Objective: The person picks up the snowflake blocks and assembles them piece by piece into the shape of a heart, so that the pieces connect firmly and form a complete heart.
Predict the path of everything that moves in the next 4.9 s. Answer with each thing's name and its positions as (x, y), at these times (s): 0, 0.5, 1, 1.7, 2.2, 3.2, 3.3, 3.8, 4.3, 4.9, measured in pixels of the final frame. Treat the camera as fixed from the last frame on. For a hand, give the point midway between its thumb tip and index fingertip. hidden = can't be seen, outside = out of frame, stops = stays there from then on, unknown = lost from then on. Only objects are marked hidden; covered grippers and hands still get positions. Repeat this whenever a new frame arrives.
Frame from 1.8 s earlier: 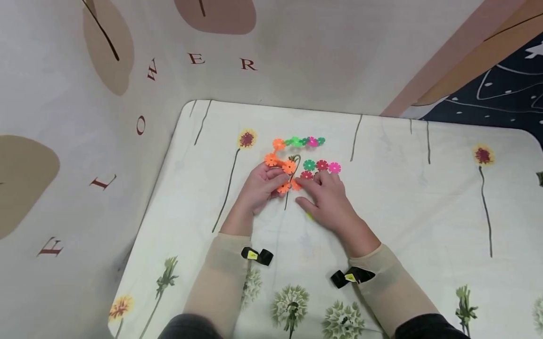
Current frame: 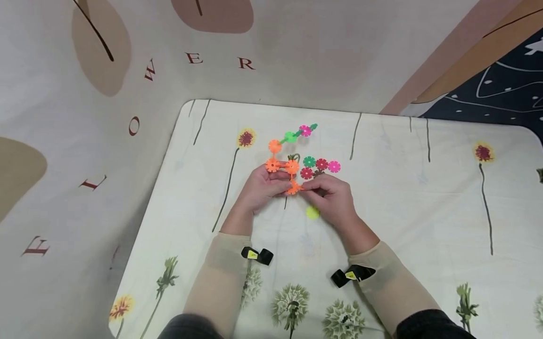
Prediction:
brown snowflake block: (318, 174) (318, 174) (318, 174) (319, 175) (315, 177) (311, 178) stops
right hand: (295, 191) (294, 190) (313, 174) (313, 175) (312, 174) (306, 177) (306, 177) (302, 181) (301, 180) (313, 174)

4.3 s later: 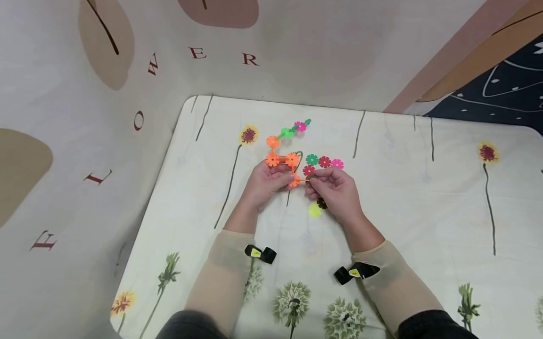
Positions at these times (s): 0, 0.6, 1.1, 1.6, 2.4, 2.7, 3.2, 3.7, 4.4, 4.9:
pink snowflake block: (338, 164) (338, 164) (338, 164) (335, 170) (326, 170) (323, 171) (321, 171) (321, 172) (321, 171) (313, 183)
right hand: (305, 178) (317, 171) (330, 165) (330, 169) (321, 166) (318, 167) (307, 174) (306, 174) (306, 177) (303, 186)

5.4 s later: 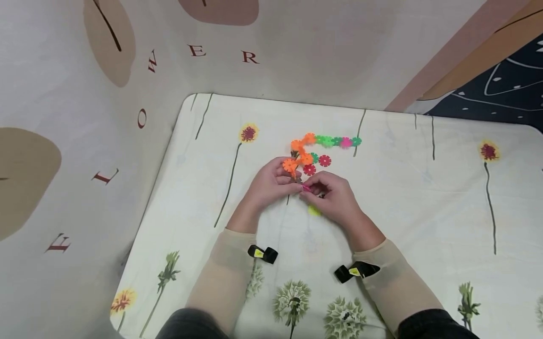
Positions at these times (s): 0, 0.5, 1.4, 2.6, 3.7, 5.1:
chain of orange, green and pink snowflake blocks: (297, 145) (295, 142) (296, 137) (301, 136) (307, 137) (310, 140)
pink snowflake block: (306, 188) (305, 182) (301, 176) (303, 180) (303, 182) (305, 186)
brown snowflake block: (322, 201) (322, 201) (323, 199) (311, 185) (309, 188) (310, 190)
left hand: (292, 173) (288, 166) (285, 162) (284, 164) (288, 167) (292, 179)
right hand: (296, 191) (333, 166) (310, 199) (307, 183) (303, 185) (304, 188)

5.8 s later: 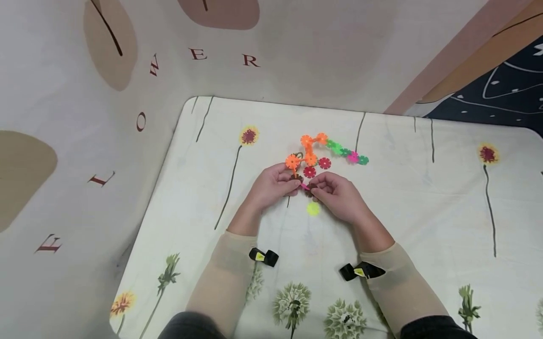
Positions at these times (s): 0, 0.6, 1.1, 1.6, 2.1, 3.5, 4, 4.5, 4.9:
orange snowflake block: (294, 171) (291, 167) (289, 167) (288, 166) stops
brown snowflake block: (297, 179) (294, 176) (291, 174) (291, 175) (290, 173) (289, 171) stops
pink snowflake block: (305, 186) (299, 183) (296, 183) (296, 182) (296, 178) stops
brown snowflake block: (311, 191) (307, 188) (305, 189) (304, 187) (304, 185) stops
yellow snowflake block: (314, 209) (314, 209) (314, 207) (316, 204) (316, 191) (317, 187) (317, 184) (312, 186) (310, 186)
left hand: (292, 178) (289, 173) (286, 171) (286, 170) (285, 168) (286, 169) (287, 169) (290, 174) (291, 174)
right hand: (304, 188) (303, 193) (303, 210) (307, 208) (311, 194) (310, 189) (309, 188) (306, 191) (304, 190)

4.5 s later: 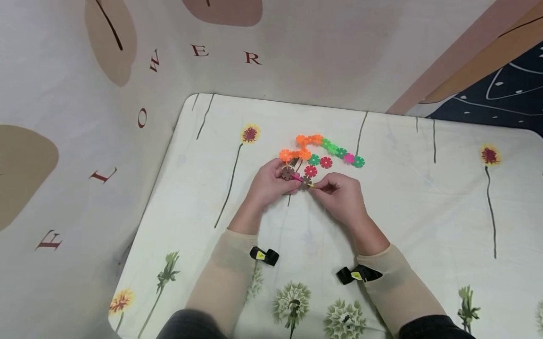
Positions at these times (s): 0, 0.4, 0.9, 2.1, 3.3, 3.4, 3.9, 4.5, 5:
brown snowflake block: (288, 173) (285, 171) (284, 170) (283, 169) (281, 168) (281, 168) (283, 170) (282, 169) (280, 165)
brown snowflake block: (306, 181) (305, 180) (302, 181) (302, 181) (300, 178) (300, 177) (300, 180) (299, 178) (297, 174)
red snowflake block: (311, 170) (311, 170) (311, 170) (316, 184) (314, 192) (314, 191) (314, 194) (313, 192) (310, 188)
right hand: (306, 190) (304, 189) (305, 178) (307, 184) (307, 188) (307, 187) (309, 191) (309, 188) (318, 176)

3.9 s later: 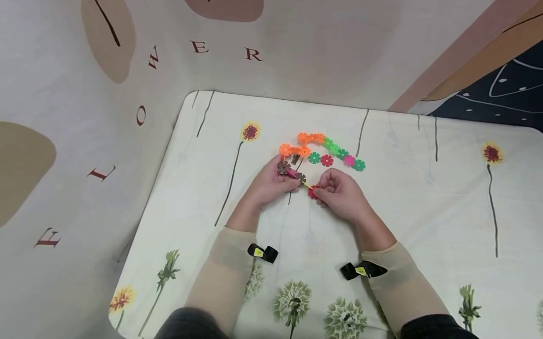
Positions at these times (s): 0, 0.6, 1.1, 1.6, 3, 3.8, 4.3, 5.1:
red snowflake block: (327, 160) (327, 160) (327, 160) (327, 160) (327, 183) (321, 189) stops
left hand: (290, 170) (290, 167) (287, 165) stops
right hand: (310, 190) (310, 186) (319, 174) (317, 172) (318, 184) (314, 193) stops

